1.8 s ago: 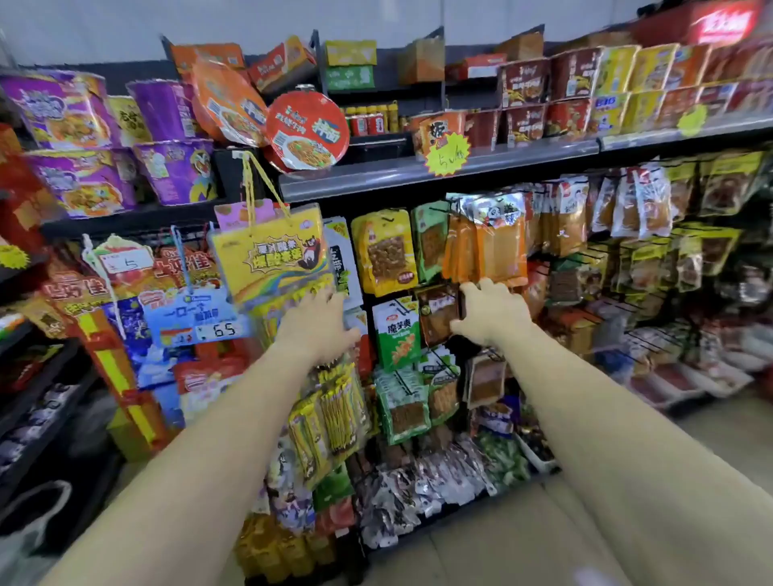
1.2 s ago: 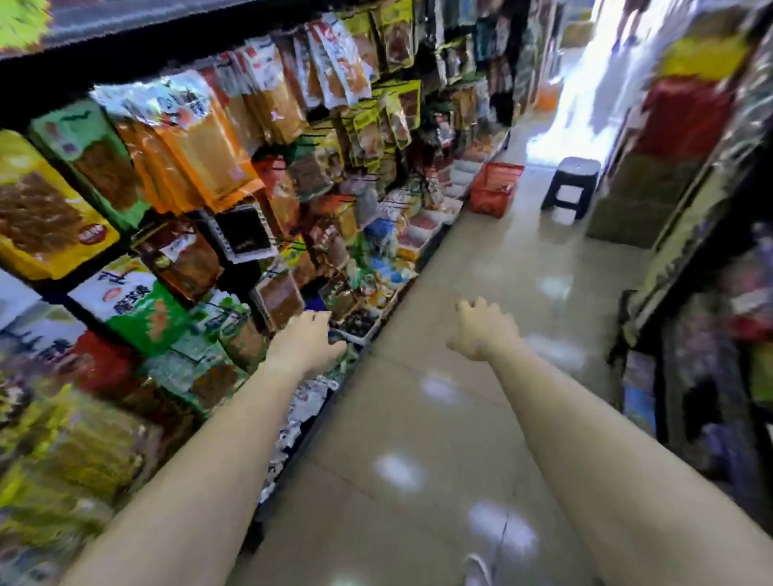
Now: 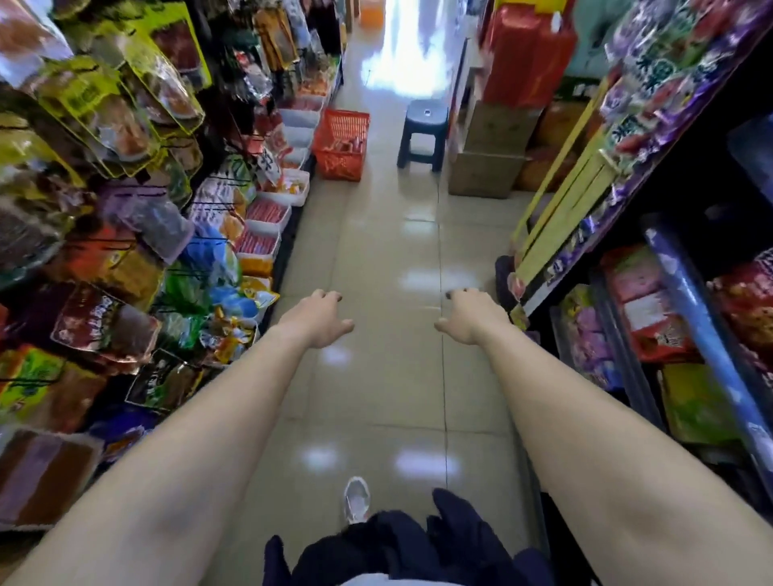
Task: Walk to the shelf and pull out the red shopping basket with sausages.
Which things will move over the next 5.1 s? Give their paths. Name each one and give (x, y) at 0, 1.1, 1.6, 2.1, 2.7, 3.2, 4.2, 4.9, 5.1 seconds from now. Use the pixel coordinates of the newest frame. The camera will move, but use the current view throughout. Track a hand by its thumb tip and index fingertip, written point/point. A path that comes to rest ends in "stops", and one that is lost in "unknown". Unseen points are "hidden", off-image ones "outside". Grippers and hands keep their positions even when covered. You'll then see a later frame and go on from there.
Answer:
left hand: (351, 322)/(336, 296) (369, 107)/(359, 104) (367, 47)/(360, 47) (384, 8)/(376, 10) outside outside outside outside outside
right hand: (437, 321)/(449, 298) (426, 108)/(433, 106) (409, 41)/(418, 41) (427, 13)/(433, 14) outside outside outside outside outside

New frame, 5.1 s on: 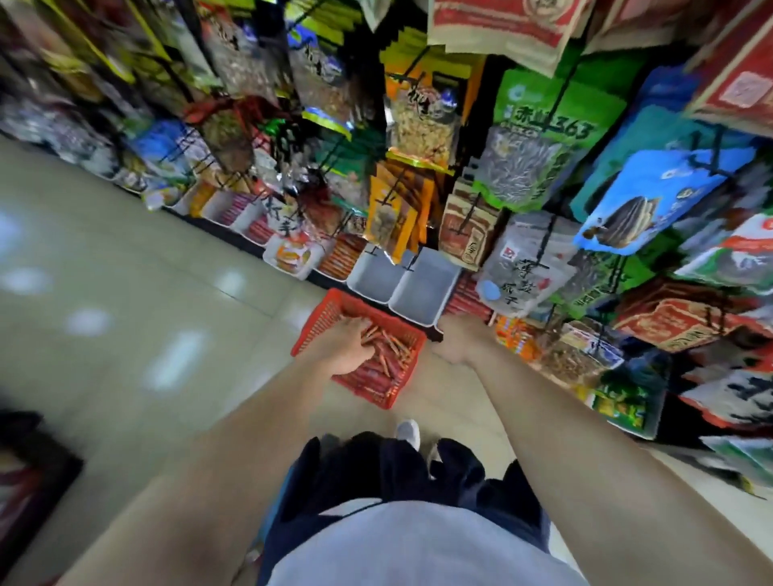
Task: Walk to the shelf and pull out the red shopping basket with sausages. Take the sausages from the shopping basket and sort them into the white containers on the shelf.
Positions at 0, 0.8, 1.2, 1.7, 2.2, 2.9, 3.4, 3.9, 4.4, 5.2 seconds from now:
bunch of thin orange sausages: hidden hidden hidden hidden hidden hidden (372, 333) (376, 347) (375, 346) (383, 347)
left hand: (372, 349)/(362, 336) (317, 326)/(318, 314) (340, 356)/(340, 346) (345, 371)/(345, 362) (344, 346)/(338, 339) (348, 345)/(343, 340) (355, 350)/(353, 338) (354, 343)/(352, 345) (359, 348)/(358, 345) (352, 351)/(359, 336)
right hand: (431, 350)/(440, 339) (346, 336)/(361, 335) (356, 366)/(372, 352) (367, 375)/(382, 362) (362, 356)/(370, 345) (362, 357)/(366, 348) (371, 340)/(376, 335) (378, 354)/(387, 346) (373, 353)/(386, 341) (383, 354)/(392, 348)

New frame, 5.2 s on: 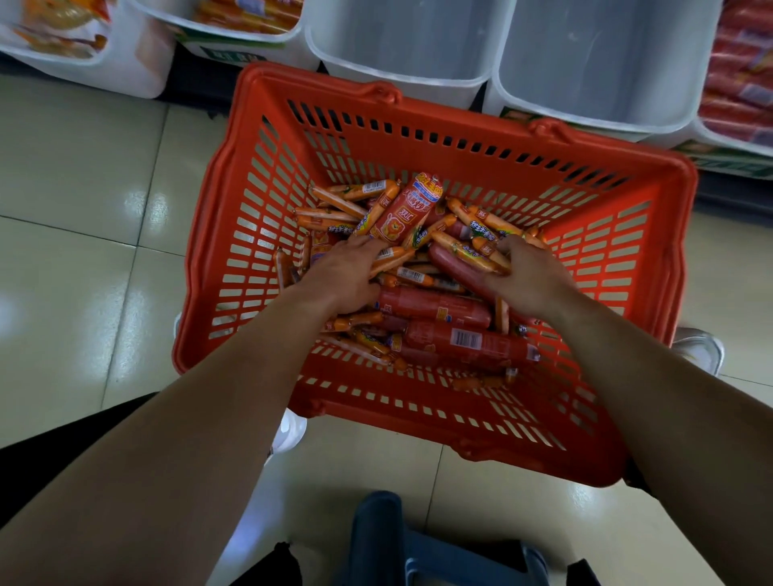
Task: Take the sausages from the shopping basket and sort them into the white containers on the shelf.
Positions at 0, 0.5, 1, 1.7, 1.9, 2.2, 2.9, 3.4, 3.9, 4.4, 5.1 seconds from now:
bunch of thin orange sausages: (389, 260) (399, 260) (401, 252) (380, 251) (365, 243) (362, 239) (376, 150) outside outside (576, 95) (578, 94)
bunch of thin orange sausages: (471, 253) (463, 273) (486, 286) (481, 242) (450, 223) (448, 226) (537, 124) (560, 54) (566, 106) stops
left hand: (381, 289)/(387, 238) (395, 285)/(382, 247) (394, 284)/(382, 252) (381, 283)/(368, 247) (369, 274)/(355, 253) (367, 272)/(351, 252) (381, 205)/(360, 170) (432, 37)/outside (577, 34)/outside (590, 91)/(616, 7) (566, 75)/(613, 50)
right hand: (480, 273)/(495, 250) (463, 290)/(463, 280) (489, 328)/(498, 283) (470, 258)/(486, 258) (432, 241)/(463, 216) (430, 249)/(465, 233) (562, 181)/(570, 128) (578, 92)/(588, 50) (701, 66)/(724, 22) (699, 68)/(707, 57) (695, 71)/(700, 71)

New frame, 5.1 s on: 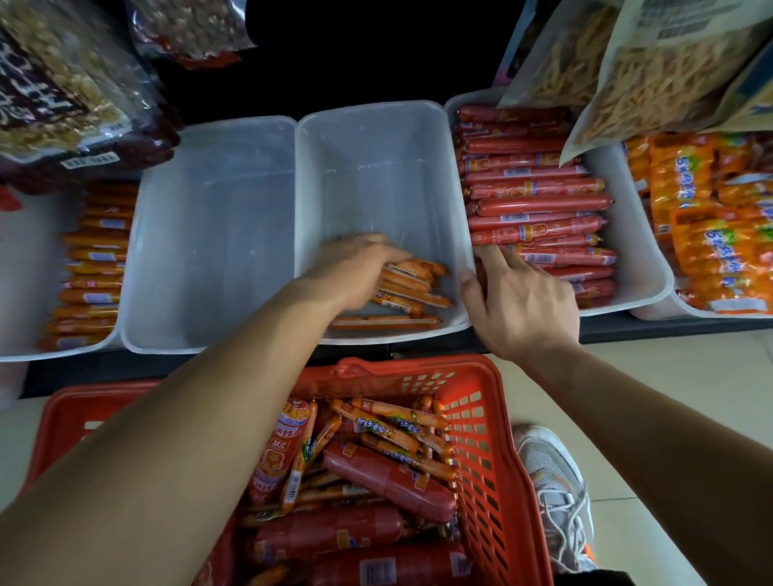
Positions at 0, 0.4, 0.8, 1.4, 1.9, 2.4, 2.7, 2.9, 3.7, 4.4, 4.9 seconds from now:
bunch of thin orange sausages: (405, 284) (410, 289) (416, 288) (363, 304) stops
thick red sausage: (279, 449) (279, 449) (279, 449) (279, 449) (279, 449) (299, 452) (306, 459) (294, 469) outside (26, 377) (136, 259)
thick red sausage: (390, 480) (390, 480) (390, 480) (390, 480) (369, 467) (374, 463) (380, 470) (371, 481) (289, 346) (267, 255) (288, 255)
left hand: (384, 279)/(414, 249) (402, 298)/(412, 258) (410, 288)/(420, 258) (171, 460)/(187, 432) (259, 518)/(247, 478) (301, 483)/(280, 432) (291, 494)/(276, 452) (294, 492)/(280, 457) outside (43, 426)/(32, 365) (166, 298)/(133, 267)
right hand: (467, 270)/(478, 260) (468, 270)/(480, 261) (470, 270)/(482, 262) (296, 358)/(311, 286) (368, 502)/(383, 446) (376, 512)/(405, 464) (379, 525)/(411, 473) (348, 565)/(394, 500) (231, 486)/(271, 375) (229, 281)/(255, 265) (261, 308)/(268, 285)

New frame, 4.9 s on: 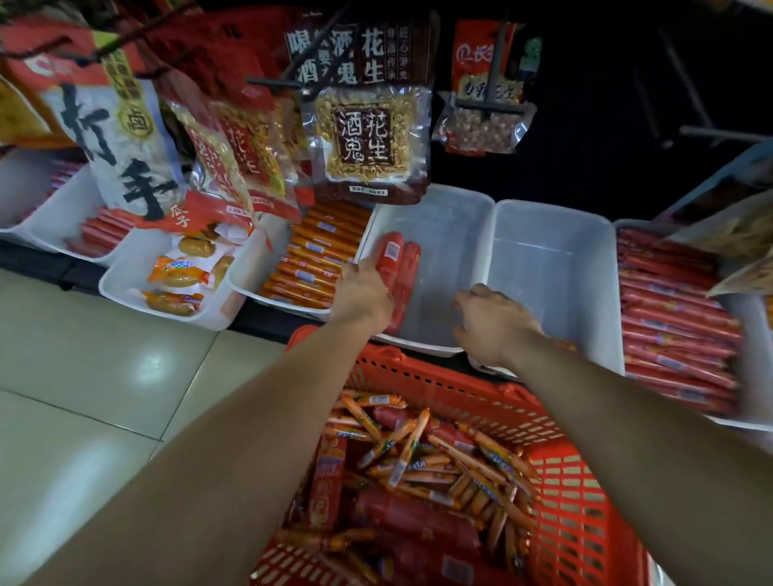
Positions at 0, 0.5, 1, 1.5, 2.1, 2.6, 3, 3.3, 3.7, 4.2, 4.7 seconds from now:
thick red sausage: (327, 481) (327, 481) (330, 465) (338, 460) (350, 467) (321, 358) (356, 306) (361, 280) (399, 264) (399, 291) (399, 291)
thick red sausage: (417, 520) (417, 520) (397, 512) (420, 520) (467, 499) (487, 341) (440, 286) (423, 295) stops
thick red sausage: (454, 568) (454, 568) (454, 568) (454, 568) (454, 568) (454, 568) (454, 568) (454, 568) (454, 568) (454, 568) (448, 552)
thick red sausage: hidden hidden hidden hidden (365, 521) (365, 521) (365, 521) (365, 521) (365, 521) (365, 521) (383, 535)
left hand: (388, 294)/(367, 265) (339, 476)/(334, 439) (345, 516)/(324, 455) (365, 525)/(310, 456) (365, 521)/(339, 478) (303, 430)/(295, 375) (347, 349)/(331, 316) (363, 312)/(340, 284) (394, 298)/(376, 272) (363, 398)/(358, 358) (362, 546)/(346, 491)
right hand: (458, 324)/(459, 310) (447, 445)/(445, 416) (399, 557)/(420, 500) (429, 554)/(447, 522) (475, 550)/(494, 526) (497, 404)/(521, 372) (439, 297)/(470, 285) (430, 322)/(425, 302) (434, 337)/(430, 328) (481, 402)/(472, 381) (453, 561)/(475, 539)

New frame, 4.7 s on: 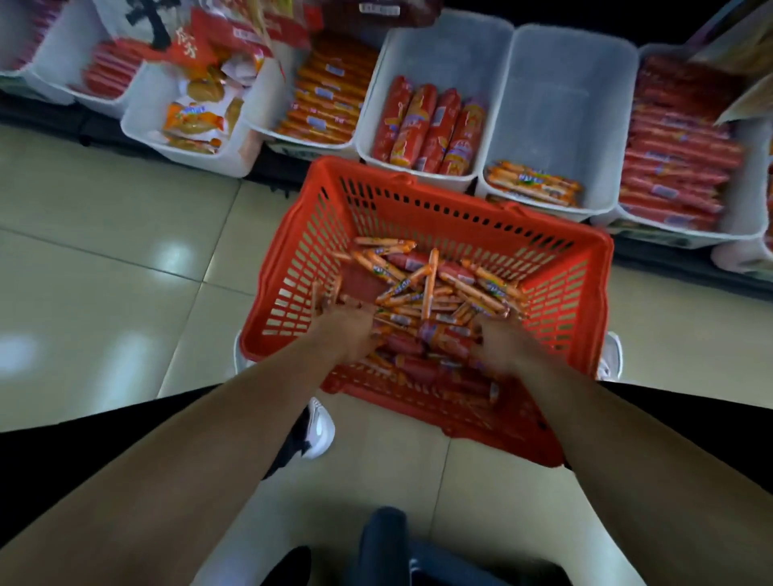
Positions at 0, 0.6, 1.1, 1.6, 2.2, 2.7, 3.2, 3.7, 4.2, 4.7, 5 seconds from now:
thick red sausage: (449, 341) (444, 337) (443, 338) (442, 346) (444, 346) (475, 224) (454, 118) (435, 105) (432, 108) (429, 118) (429, 118)
thick red sausage: (396, 342) (397, 341) (395, 342) (393, 357) (389, 351) (357, 223) (331, 142) (329, 119) (407, 95) (400, 112) (400, 112)
left hand: (381, 335)/(366, 303) (392, 338)/(373, 315) (388, 339)/(370, 309) (384, 383)/(368, 336) (380, 353)/(358, 342) (347, 233)/(313, 217) (318, 150)/(295, 141) (319, 128)/(303, 127) (411, 119)/(401, 88) (371, 181)/(371, 168) (370, 293)/(365, 276)
right hand: (453, 343)/(472, 335) (450, 360)/(453, 323) (451, 361)/(458, 324) (449, 370)/(454, 336) (442, 375)/(458, 334) (473, 260)/(480, 217) (459, 141)/(470, 99) (423, 147)/(426, 115) (435, 157)/(434, 119) (468, 160)/(460, 152) (479, 261)/(472, 254)

